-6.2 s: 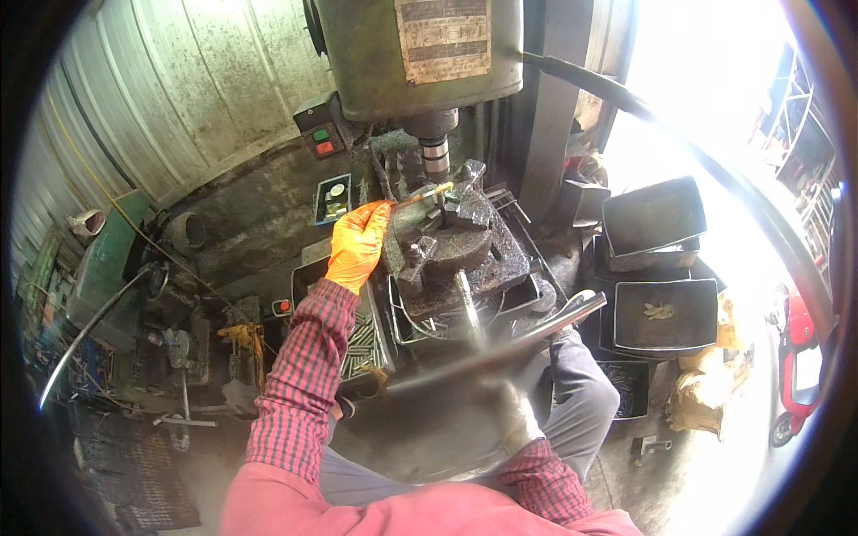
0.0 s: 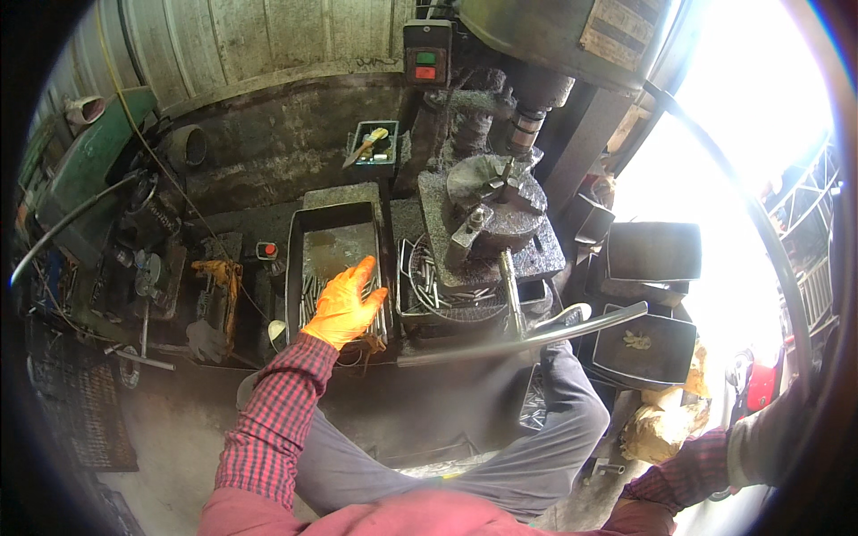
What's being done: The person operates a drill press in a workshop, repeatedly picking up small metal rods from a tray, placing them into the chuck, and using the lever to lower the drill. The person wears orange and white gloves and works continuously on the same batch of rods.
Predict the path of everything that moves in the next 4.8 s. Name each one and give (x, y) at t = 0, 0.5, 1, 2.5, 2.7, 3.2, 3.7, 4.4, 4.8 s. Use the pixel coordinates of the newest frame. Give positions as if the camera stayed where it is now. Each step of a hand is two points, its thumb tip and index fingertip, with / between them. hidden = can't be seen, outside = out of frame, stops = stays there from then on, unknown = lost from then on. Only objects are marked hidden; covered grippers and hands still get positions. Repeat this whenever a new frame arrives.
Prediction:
large steel T-handle chuck key: (520, 346) (520, 346) (520, 346) (512, 340) (505, 345) (496, 343) (496, 343) (515, 344) (515, 344)
short metal rod: (505, 180) (505, 180) (505, 180) (497, 171) (497, 170) (452, 146) (490, 165) (500, 168) (502, 170)
left hand: (381, 294)/(369, 260) (379, 299)/(368, 264) (444, 366)/(437, 326) (498, 177)/(496, 176) (490, 168)/(491, 165) (444, 159)/(443, 149) (482, 166)/(483, 158) (489, 179)/(487, 179) (492, 181)/(488, 179)

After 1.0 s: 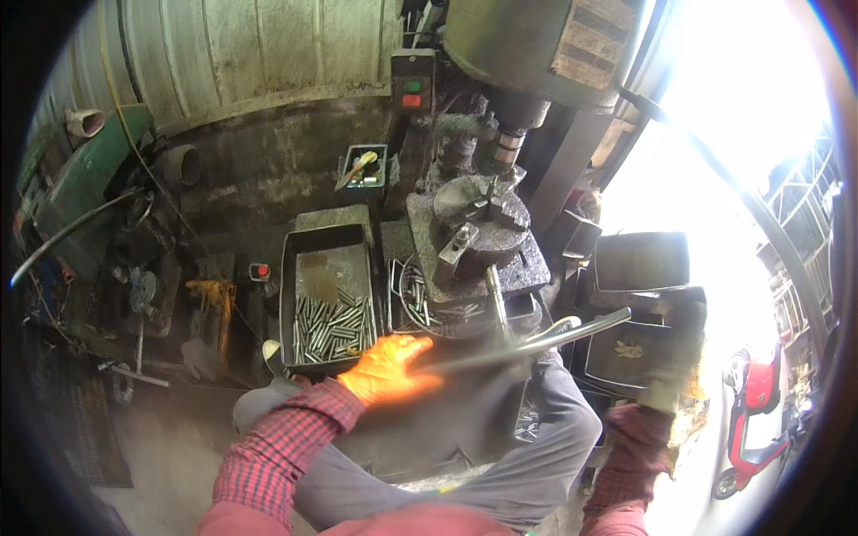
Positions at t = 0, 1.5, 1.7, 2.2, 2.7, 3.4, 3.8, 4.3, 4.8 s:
large steel T-handle chuck key: (508, 354) (501, 352) (495, 356) (486, 356) (486, 356) (503, 354) (503, 354) (514, 346) (509, 354)
short metal rod: (489, 198) (481, 191) (481, 190) (436, 168) (473, 185) (483, 188) (485, 190) (490, 192) (489, 197)
left hand: (436, 380)/(428, 342) (482, 197)/(481, 196) (475, 188)/(476, 185) (431, 181)/(430, 171) (468, 186)/(468, 179) (474, 198)/(473, 198) (477, 201)/(474, 199) (483, 204)/(477, 195) (345, 184)/(321, 162)
right hand: (682, 293)/(683, 289) (450, 459)/(424, 434) (483, 421)/(482, 389) (481, 392)/(503, 366) (497, 400)/(513, 369) (428, 382)/(425, 341) (455, 336)/(439, 328) (542, 336)/(572, 322) (567, 314)/(580, 325)

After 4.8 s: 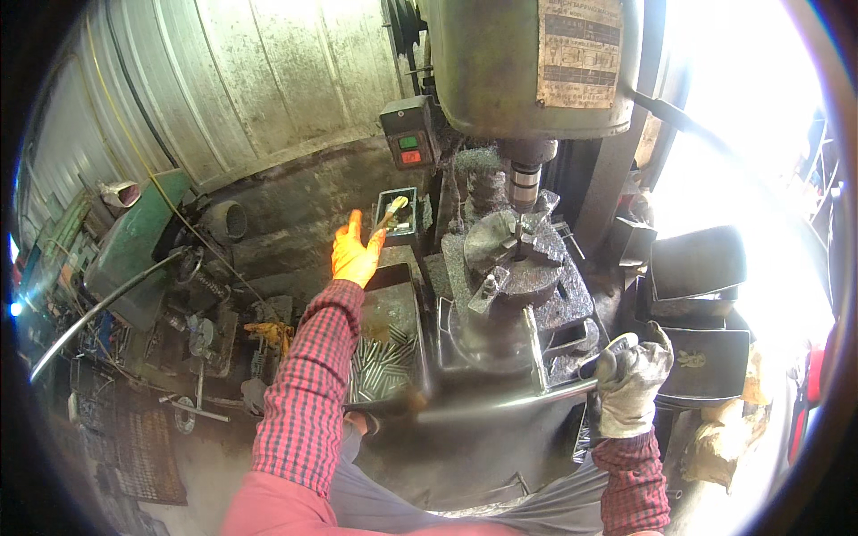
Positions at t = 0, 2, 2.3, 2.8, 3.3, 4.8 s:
long drill press feed lever: (757, 181) (754, 285) (759, 293) (756, 300) (744, 286) (745, 278)
left hand: (380, 232)/(354, 212) (337, 286)/(316, 260) (344, 335)/(335, 318) (376, 348)/(364, 322) (386, 354)/(372, 326) (364, 349)/(347, 322)

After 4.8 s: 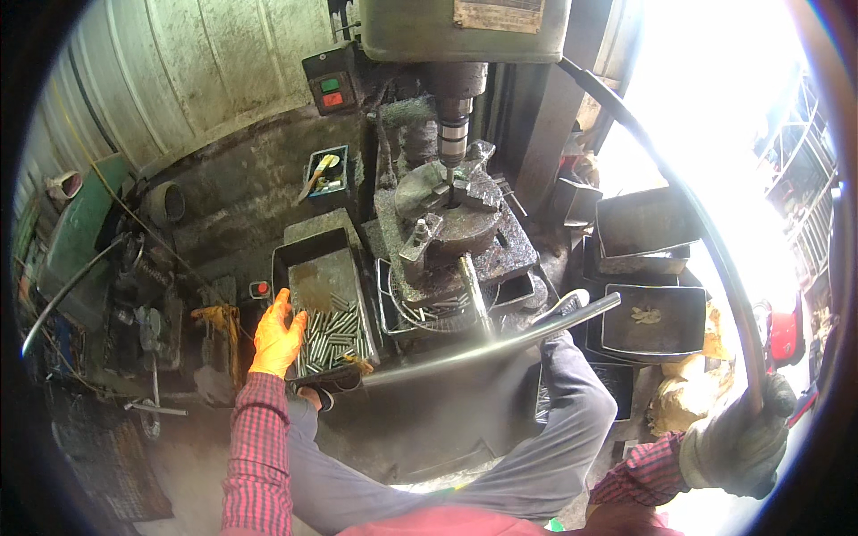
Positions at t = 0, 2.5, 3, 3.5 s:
long drill press feed lever: (700, 214) hidden (764, 197) (726, 132)
left hand: (303, 317)/(284, 291) (381, 332)/(380, 327) (396, 330)/(394, 331) (414, 327)/(408, 327)

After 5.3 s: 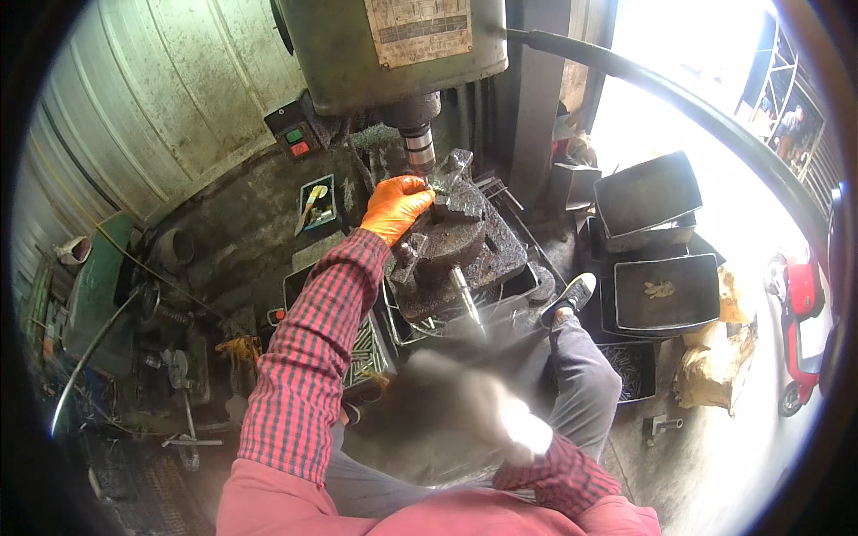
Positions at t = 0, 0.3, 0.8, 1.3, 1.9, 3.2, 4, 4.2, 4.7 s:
small wooden-handled brush: (310, 206) (310, 206) (310, 206) (311, 208) (403, 193) (309, 208) stops
long drill press feed lever: (704, 121) (704, 121) (704, 121) (704, 121) (704, 121) hidden hidden (683, 168) (679, 178)
left hand: (433, 194)/(430, 192) (432, 194)/(429, 192) (427, 200)/(414, 178) (307, 225)/(293, 217) (365, 213)/(368, 211) (322, 332)/(300, 310) (354, 332)/(333, 303) stops
right hand: (473, 367)/(451, 344) (478, 369)/(496, 318) (483, 393)/(486, 370) (539, 315)/(567, 315) (530, 315)/(567, 312) unknown

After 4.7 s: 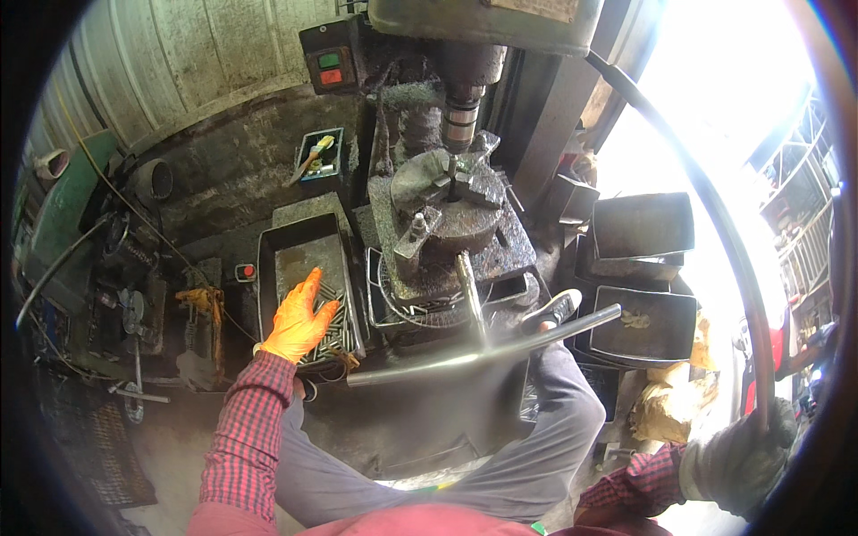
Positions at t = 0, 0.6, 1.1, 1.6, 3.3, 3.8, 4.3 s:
right hand: (784, 406)/(787, 425) (758, 419)/(759, 437) (764, 419)/(762, 438) (788, 398)/(789, 421) unknown

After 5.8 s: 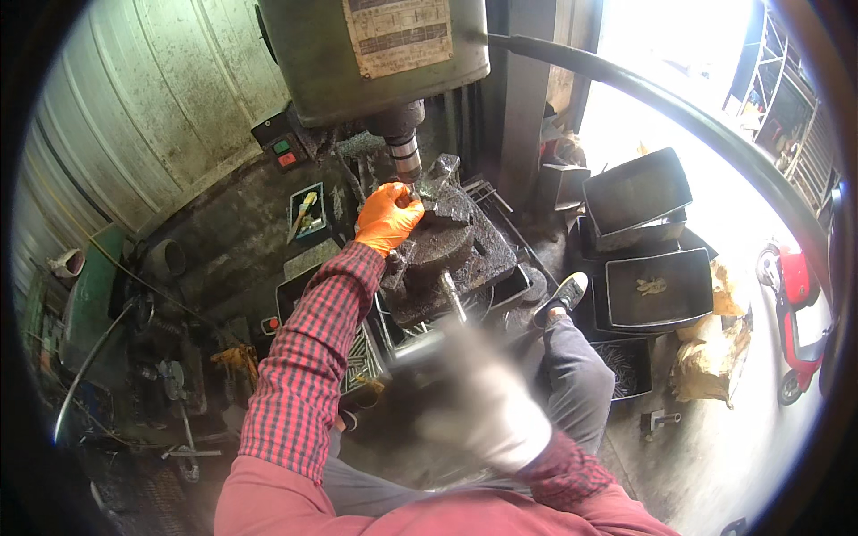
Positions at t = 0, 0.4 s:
large steel T-handle chuck key: (469, 335) (474, 360)
short metal rod: (409, 196) (371, 196)
left hand: (418, 202)/(406, 203) (361, 185)/(364, 191)
right hand: (445, 402)/(446, 339) (515, 411)/(513, 379)

